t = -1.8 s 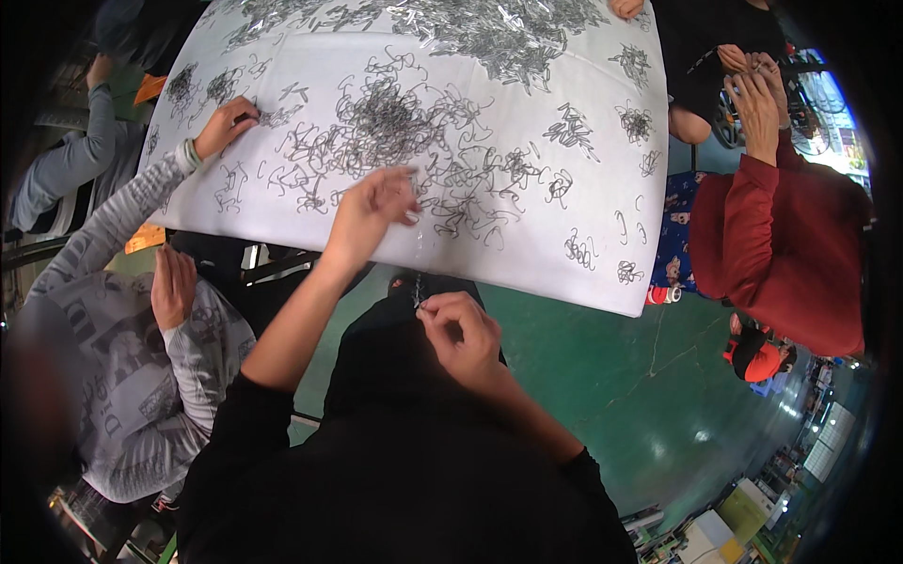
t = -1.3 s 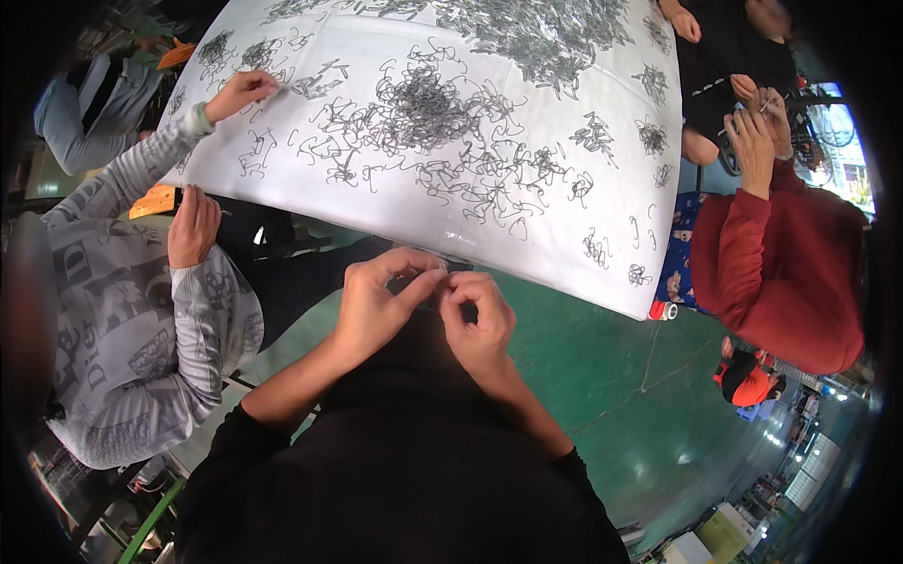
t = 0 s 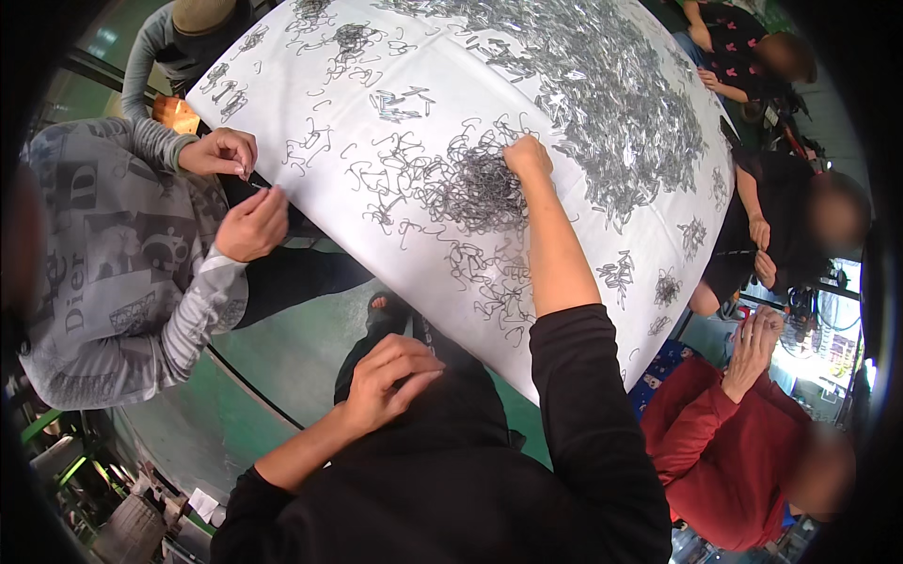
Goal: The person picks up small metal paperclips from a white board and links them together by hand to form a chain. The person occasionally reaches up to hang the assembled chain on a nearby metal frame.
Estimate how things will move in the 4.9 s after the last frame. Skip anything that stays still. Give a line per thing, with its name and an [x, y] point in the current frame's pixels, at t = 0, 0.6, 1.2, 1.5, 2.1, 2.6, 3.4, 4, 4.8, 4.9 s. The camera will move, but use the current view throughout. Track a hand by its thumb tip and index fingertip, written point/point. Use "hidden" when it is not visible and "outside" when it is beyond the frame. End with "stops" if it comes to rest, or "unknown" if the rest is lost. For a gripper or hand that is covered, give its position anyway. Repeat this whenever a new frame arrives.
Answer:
chain of linked metal clips: [427, 338] [425, 368] [437, 375] [445, 364] [469, 353] [448, 355] [438, 362] [447, 357] [415, 338] [413, 332]
left hand: [435, 374]/[438, 363] [417, 371]/[420, 366] [427, 371]/[434, 355] [472, 265]/[479, 254] [533, 185]/[541, 183] [480, 286]/[483, 278] [427, 361]/[429, 352] [431, 364]/[433, 353] [427, 379]/[429, 372] [430, 380]/[433, 373]
right hand: [510, 151]/[516, 149] [514, 237]/[525, 230] [454, 381]/[469, 386] [457, 390]/[472, 406] [460, 380]/[479, 393] [448, 371]/[462, 387] [434, 372]/[444, 388] [441, 368]/[450, 381] [490, 176]/[494, 175] [476, 146]/[480, 145]

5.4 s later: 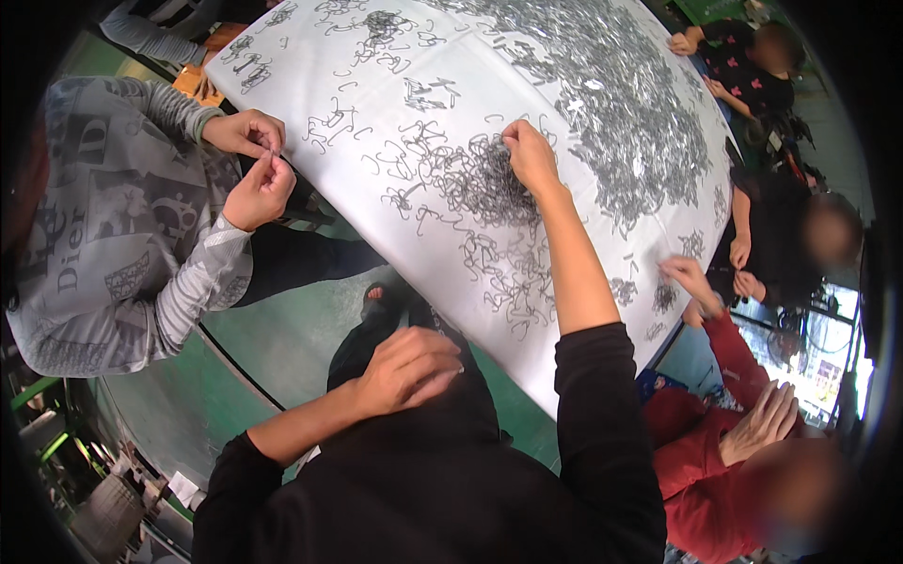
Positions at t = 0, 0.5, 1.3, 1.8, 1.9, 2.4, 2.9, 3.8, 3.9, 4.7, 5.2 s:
chain of linked metal clips: [436, 323] [448, 345] [454, 362] [460, 374] [462, 382] [495, 378] [453, 396] [471, 376] [472, 376] [452, 332] [449, 334]
left hand: [449, 371]/[453, 363] [442, 346]/[443, 339] [440, 358]/[444, 350] [481, 313]/[490, 305] [524, 262]/[535, 255] [583, 191]/[587, 189] [542, 270]/[561, 254] [464, 377]/[472, 369] stops
right hand: [505, 140]/[507, 137] [532, 236]/[535, 234] [474, 366]/[470, 360] [473, 391]/[476, 388] [468, 401]/[471, 398] [450, 397]/[460, 392] [455, 396]/[458, 395] [461, 383]/[465, 386] [459, 379]/[465, 380] [522, 160]/[527, 151] [545, 152]/[546, 144]

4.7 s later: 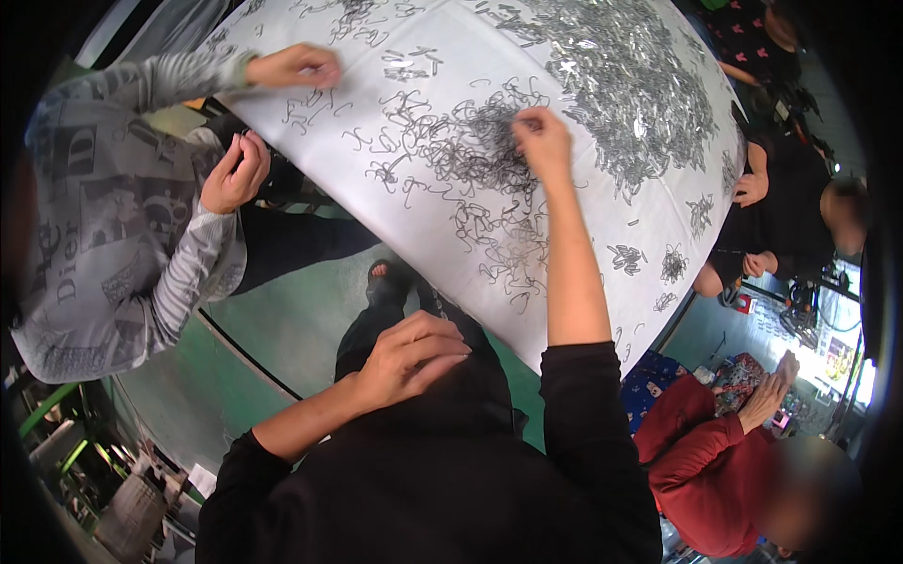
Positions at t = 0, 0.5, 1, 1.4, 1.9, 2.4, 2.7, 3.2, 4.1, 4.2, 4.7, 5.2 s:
chain of linked metal clips: [440, 306] [439, 309] [432, 308] [435, 315] [456, 354] [443, 355] [442, 354] [442, 351] [464, 365] [470, 364] [488, 350] [486, 343]
left hand: [458, 359]/[463, 349] [454, 360]/[461, 351] [452, 362]/[458, 354] [451, 363]/[457, 355] [445, 362]/[451, 355] [432, 357]/[438, 351] [432, 356]/[436, 351] [433, 355]/[438, 347] [454, 360]/[470, 349] [456, 357]/[473, 344] [596, 197]/[604, 192] [611, 194]/[615, 189]
right hand: [512, 124]/[517, 114] [536, 115]/[537, 107] [500, 204]/[507, 199] [528, 196]/[529, 197] [519, 205]/[522, 196] [525, 206]/[522, 200] [527, 204]/[530, 203] [533, 200]/[534, 198] [483, 372]/[479, 367] [482, 374]/[479, 369] [475, 384]/[480, 379] [465, 375]/[475, 374]

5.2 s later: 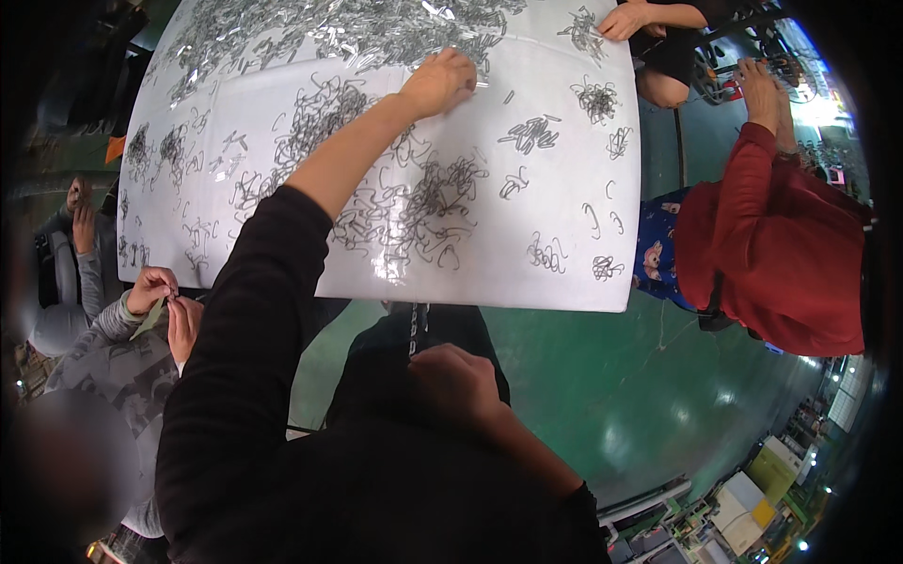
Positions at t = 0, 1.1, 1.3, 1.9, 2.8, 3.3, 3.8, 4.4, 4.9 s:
chain of linked metal clips: [415, 329] [380, 361] [380, 364] [365, 358] [394, 365] [406, 333] [411, 325] [384, 337] [366, 362]
left hand: [466, 93]/[466, 86] [378, 368]/[374, 363] [375, 368]/[371, 364] [360, 362]/[359, 355] [390, 354]/[384, 335] [386, 81]/[382, 79] [421, 65]/[418, 62] [384, 125]/[380, 120] [356, 357]/[359, 346]
right hand: [416, 369]/[421, 363] [408, 327]/[413, 318] [391, 210]/[401, 207] [416, 226]/[420, 221] [419, 374]/[443, 386] [418, 371]/[439, 384] [425, 364]/[438, 368] [389, 369]/[409, 379] [373, 368]/[389, 381]

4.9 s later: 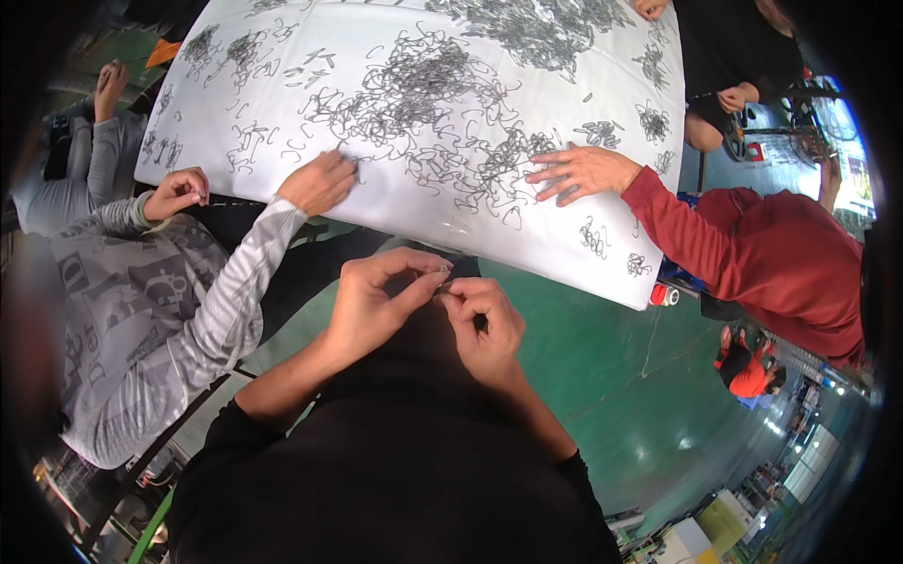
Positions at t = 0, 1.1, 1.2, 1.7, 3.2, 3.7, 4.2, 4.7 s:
chain of linked metal clips: [443, 283] [409, 248] [409, 248] [408, 246] [402, 257] [402, 254] [400, 258] [460, 296]
left hand: [434, 276]/[440, 265] [418, 294]/[418, 280] [417, 293]/[417, 279] [417, 283]/[417, 268] [414, 292]/[412, 280] [415, 294]/[413, 279] [419, 298]/[417, 285] [451, 302]/[458, 290]
right hand: [446, 293]/[465, 307] [502, 132]/[487, 123] [503, 125]/[486, 115] [487, 107]/[463, 104] [480, 103]/[470, 99] [468, 107]/[462, 100] [467, 99]/[470, 94] [511, 212]/[538, 188]

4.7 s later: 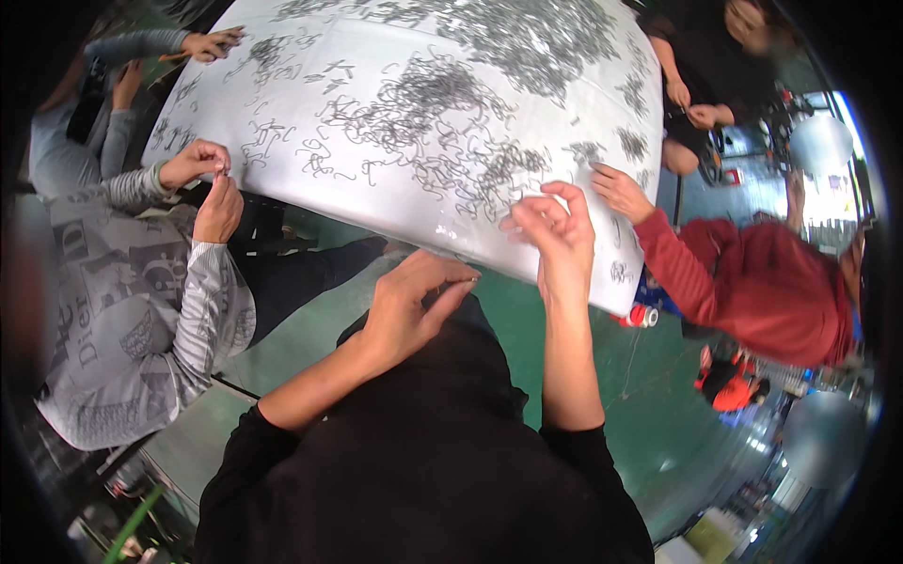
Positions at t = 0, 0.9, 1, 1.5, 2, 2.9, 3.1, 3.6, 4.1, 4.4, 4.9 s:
chain of linked metal clips: [473, 279] [537, 348] [553, 358] [581, 426] [524, 535] outside outside outside outside stops
left hand: [463, 286]/[471, 272] [591, 386]/[617, 373] [598, 389]/[625, 378] [616, 378]/[639, 380] [588, 385]/[607, 394] [540, 478]/[551, 490] [535, 477]/[546, 489] [531, 478]/[543, 490] [526, 469]/[537, 483] stops
right hand: [518, 207]/[540, 188] [619, 413]/[644, 410] [630, 427]/[654, 421] [644, 510]/[660, 514] outside unknown

